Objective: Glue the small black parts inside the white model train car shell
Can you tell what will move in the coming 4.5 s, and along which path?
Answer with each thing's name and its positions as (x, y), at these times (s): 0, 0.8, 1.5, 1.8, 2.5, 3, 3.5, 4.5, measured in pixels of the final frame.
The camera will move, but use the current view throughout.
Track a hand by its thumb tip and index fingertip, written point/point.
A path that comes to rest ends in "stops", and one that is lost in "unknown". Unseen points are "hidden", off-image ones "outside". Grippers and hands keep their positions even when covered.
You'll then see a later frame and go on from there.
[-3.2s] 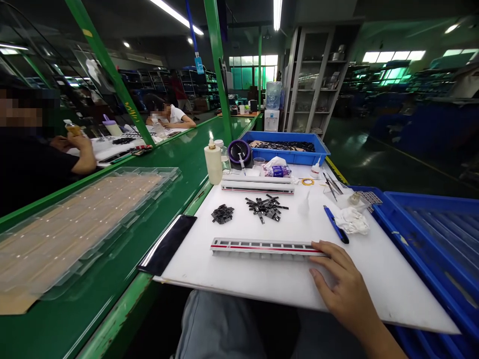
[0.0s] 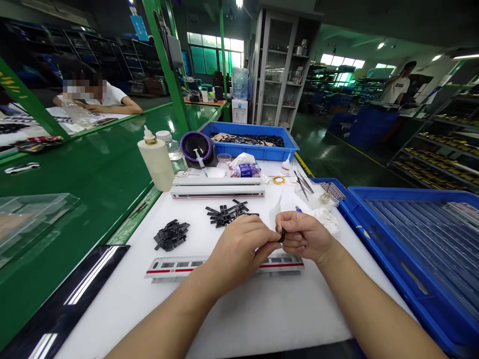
black plastic strip: (282, 235) (268, 243) (269, 241) (244, 223) (273, 221) (275, 223) (275, 227) (275, 229)
small black rectangular part: hidden hidden (292, 217) (273, 237) stops
left hand: (278, 242)/(280, 243) (280, 231)/(277, 240) (282, 231)/(279, 240) (250, 205)/(249, 198) (266, 222)/(267, 226) (271, 227)/(270, 236) (270, 230)/(265, 242) (267, 228)/(268, 240)
right hand: (282, 225)/(285, 231) (281, 234)/(279, 239) (301, 208)/(298, 218) (273, 231)/(275, 237) (281, 220)/(278, 217) (281, 221)/(281, 219) (280, 229)/(284, 226) (280, 234)/(282, 227)

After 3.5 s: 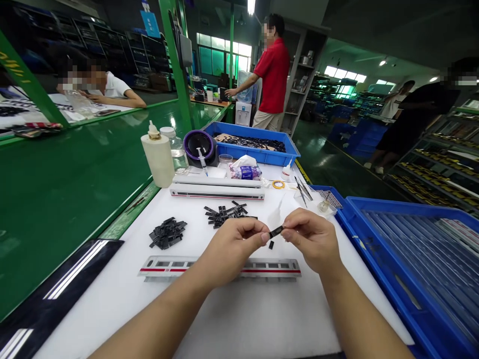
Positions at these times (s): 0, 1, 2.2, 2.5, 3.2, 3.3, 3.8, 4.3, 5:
black plastic strip: (276, 231) (276, 233) (274, 227) (274, 228) (271, 240) (270, 243) (270, 222) (277, 234) hidden
left hand: (271, 234)/(265, 246) (269, 232)/(268, 244) (270, 232)/(268, 244) (272, 233)/(271, 244) (264, 234)/(264, 248) (264, 236)/(265, 249) (266, 224)/(265, 231) (272, 234)/(277, 242) (197, 219)/(196, 218)
right hand: (281, 233)/(285, 231) (281, 238)/(284, 232) (283, 231)/(281, 226) (283, 232)/(277, 225) (279, 244)/(278, 241) (276, 248)/(275, 246) (281, 226)/(278, 223) (286, 228)/(282, 230) (285, 234)/(284, 240)

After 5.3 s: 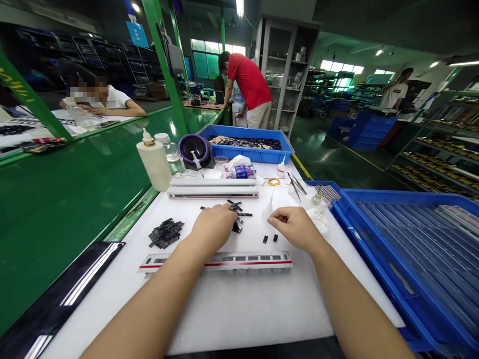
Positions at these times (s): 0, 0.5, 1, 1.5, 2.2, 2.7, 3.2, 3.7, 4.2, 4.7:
black plastic strip: hidden (255, 220) (261, 223) (264, 226) (265, 228) (243, 219) (257, 214) (263, 226) (273, 227) (266, 226)
left hand: (229, 222)/(233, 227) (248, 222)/(248, 225) (258, 227)/(257, 235) (261, 232)/(259, 239) (260, 229)/(263, 237) (249, 212)/(253, 208) (250, 209)/(246, 215) (263, 231)/(262, 238) (269, 233)/(267, 238) (265, 229)/(265, 233)
right hand: (271, 220)/(272, 228) (265, 219)/(260, 217) (267, 222)/(262, 220) (278, 222)/(268, 221) (269, 219)/(272, 225) (278, 221)/(280, 226) (267, 220)/(265, 212) (270, 219)/(270, 223) (275, 228)/(275, 232) (273, 220)/(272, 228)

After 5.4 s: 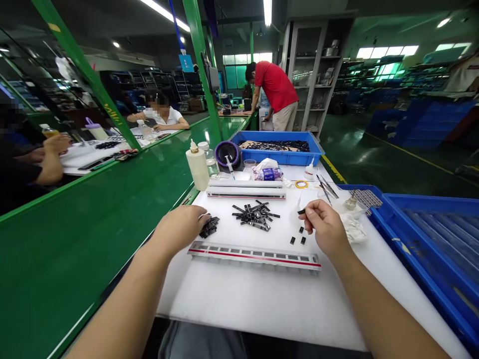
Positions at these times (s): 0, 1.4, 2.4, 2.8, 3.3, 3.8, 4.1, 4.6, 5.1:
white model train car shell with red stripe: (252, 257) (199, 268) (201, 260) stops
small translucent glue bottle: (297, 212) (297, 212) (299, 204) (314, 205) (305, 214) (289, 224) stops
left hand: (213, 218)/(214, 218) (243, 254)/(256, 240) (257, 243)/(263, 243) (255, 242)/(265, 240) (258, 246)/(265, 244) stops
right hand: (306, 207)/(306, 212) (272, 248)/(267, 252) (294, 208)/(294, 197) (312, 200)/(309, 191) (302, 206)/(295, 218) (280, 217)/(280, 228) stops

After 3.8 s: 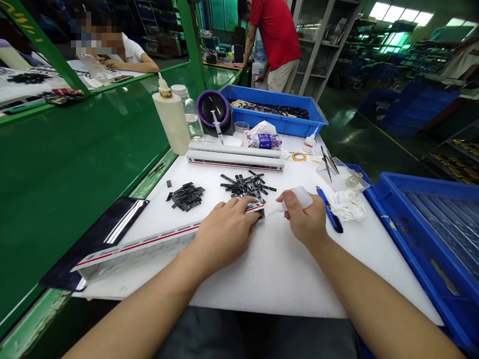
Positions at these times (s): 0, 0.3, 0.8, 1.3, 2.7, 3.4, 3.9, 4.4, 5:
small translucent glue bottle: (293, 200) (293, 200) (293, 200) (293, 200) (327, 186) (303, 175) (297, 181) stops
thin metal pick tool: hidden hidden hidden hidden hidden hidden (335, 162) (361, 174) (321, 188)
right hand: (283, 192)/(279, 205) (283, 191)/(278, 204) (282, 192)/(277, 204) (282, 190)/(278, 203) (331, 173)/(312, 187) (300, 180)/(301, 172) (332, 170)/(338, 158) (368, 161)/(366, 163) (343, 177)/(342, 185)

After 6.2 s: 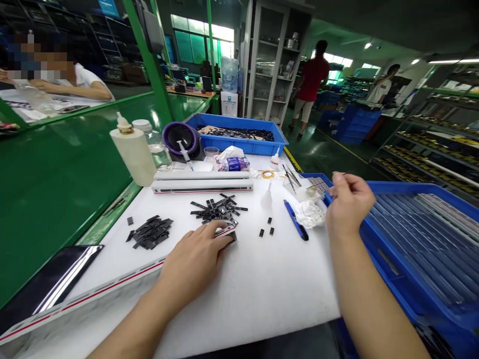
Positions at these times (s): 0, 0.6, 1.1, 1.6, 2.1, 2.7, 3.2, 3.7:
white model train car shell with red stripe: (131, 284) (134, 279) (139, 276) (139, 276) (140, 277) (138, 278) stops
thin metal pick tool: (331, 188) (320, 175) hidden hidden hidden hidden hidden hidden
right hand: (331, 176)/(330, 180) (318, 179)/(320, 174) (271, 221)/(271, 222) (271, 222)/(271, 221) (271, 220)/(267, 222) (277, 217)/(273, 221) stops

